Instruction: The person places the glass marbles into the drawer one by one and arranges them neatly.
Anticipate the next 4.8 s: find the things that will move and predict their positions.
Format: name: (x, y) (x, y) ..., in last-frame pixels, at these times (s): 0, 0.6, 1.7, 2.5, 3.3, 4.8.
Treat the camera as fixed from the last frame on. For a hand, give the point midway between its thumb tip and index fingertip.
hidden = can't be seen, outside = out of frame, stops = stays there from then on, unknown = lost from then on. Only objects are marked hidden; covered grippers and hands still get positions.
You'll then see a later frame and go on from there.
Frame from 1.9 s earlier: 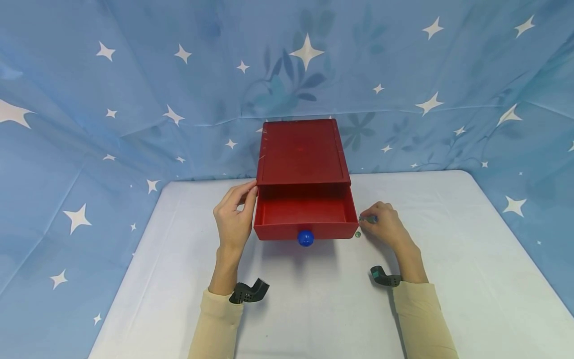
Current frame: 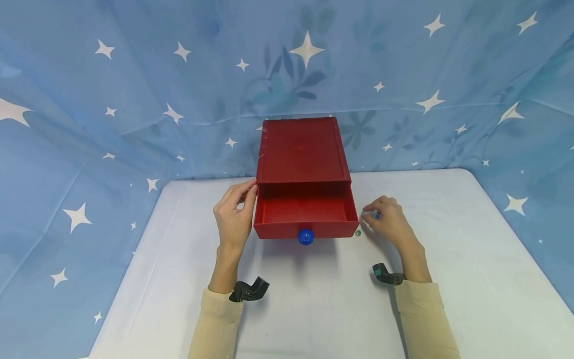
clear green glass marble: (364, 213) (365, 211) (367, 207) (368, 204) (370, 202) (374, 197)
right hand: (370, 216) (371, 212) (372, 207) (375, 204) (376, 202) (380, 198)

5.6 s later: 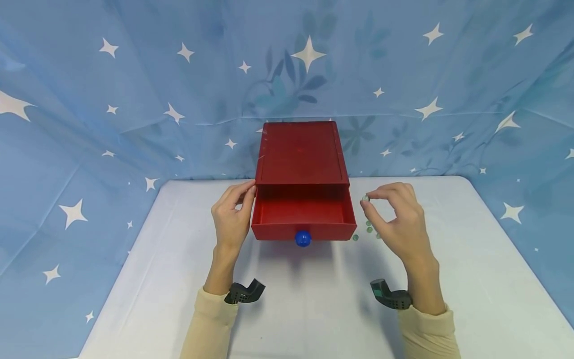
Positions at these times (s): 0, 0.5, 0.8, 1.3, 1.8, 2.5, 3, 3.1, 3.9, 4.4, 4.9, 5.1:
clear green glass marble: (366, 199) (356, 201) (350, 204) (340, 221) hidden hidden hidden hidden hidden hidden hidden hidden
right hand: (372, 201) (361, 205) (355, 209) (354, 209) (364, 203) (373, 200) stops

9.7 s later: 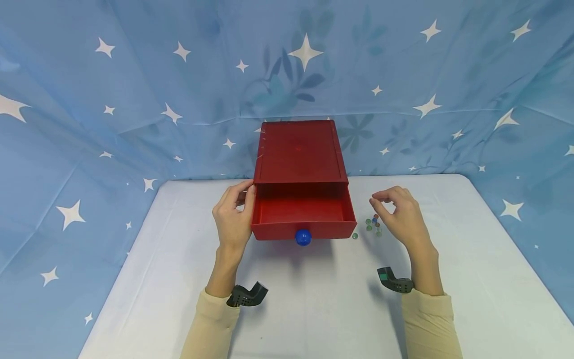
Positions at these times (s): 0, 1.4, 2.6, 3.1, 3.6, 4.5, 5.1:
right hand: (379, 199) (380, 207) (379, 215) (378, 217) stops

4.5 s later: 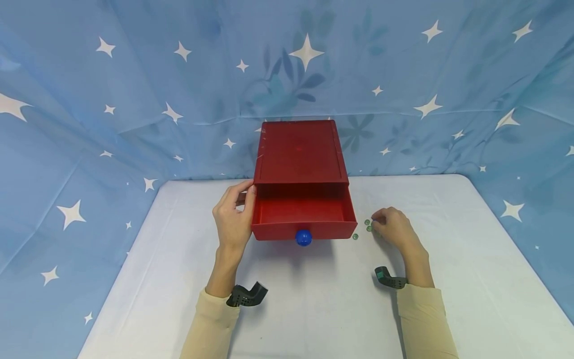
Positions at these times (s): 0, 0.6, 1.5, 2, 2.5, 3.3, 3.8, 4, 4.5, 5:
right hand: (379, 221) (379, 220) (380, 217) (379, 217) (377, 217) (378, 213) (379, 209) stops

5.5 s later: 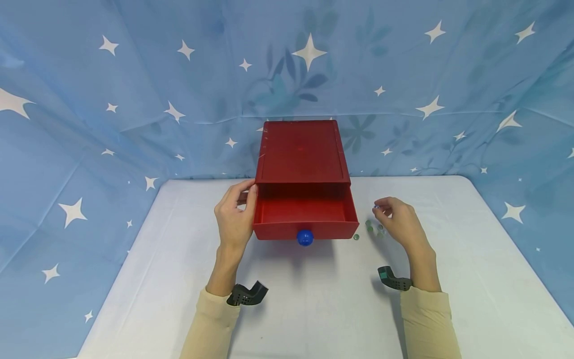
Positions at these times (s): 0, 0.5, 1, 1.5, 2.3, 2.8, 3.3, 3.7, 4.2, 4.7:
blue glass marble: (377, 207) (376, 207) (375, 207) (375, 207) (378, 202) (380, 198) (380, 195) (379, 193) (377, 193) (372, 196)
right hand: (381, 208) (381, 208) (380, 208) (380, 208) (383, 203) (386, 200) (387, 197) (384, 196) (384, 196) (378, 198)

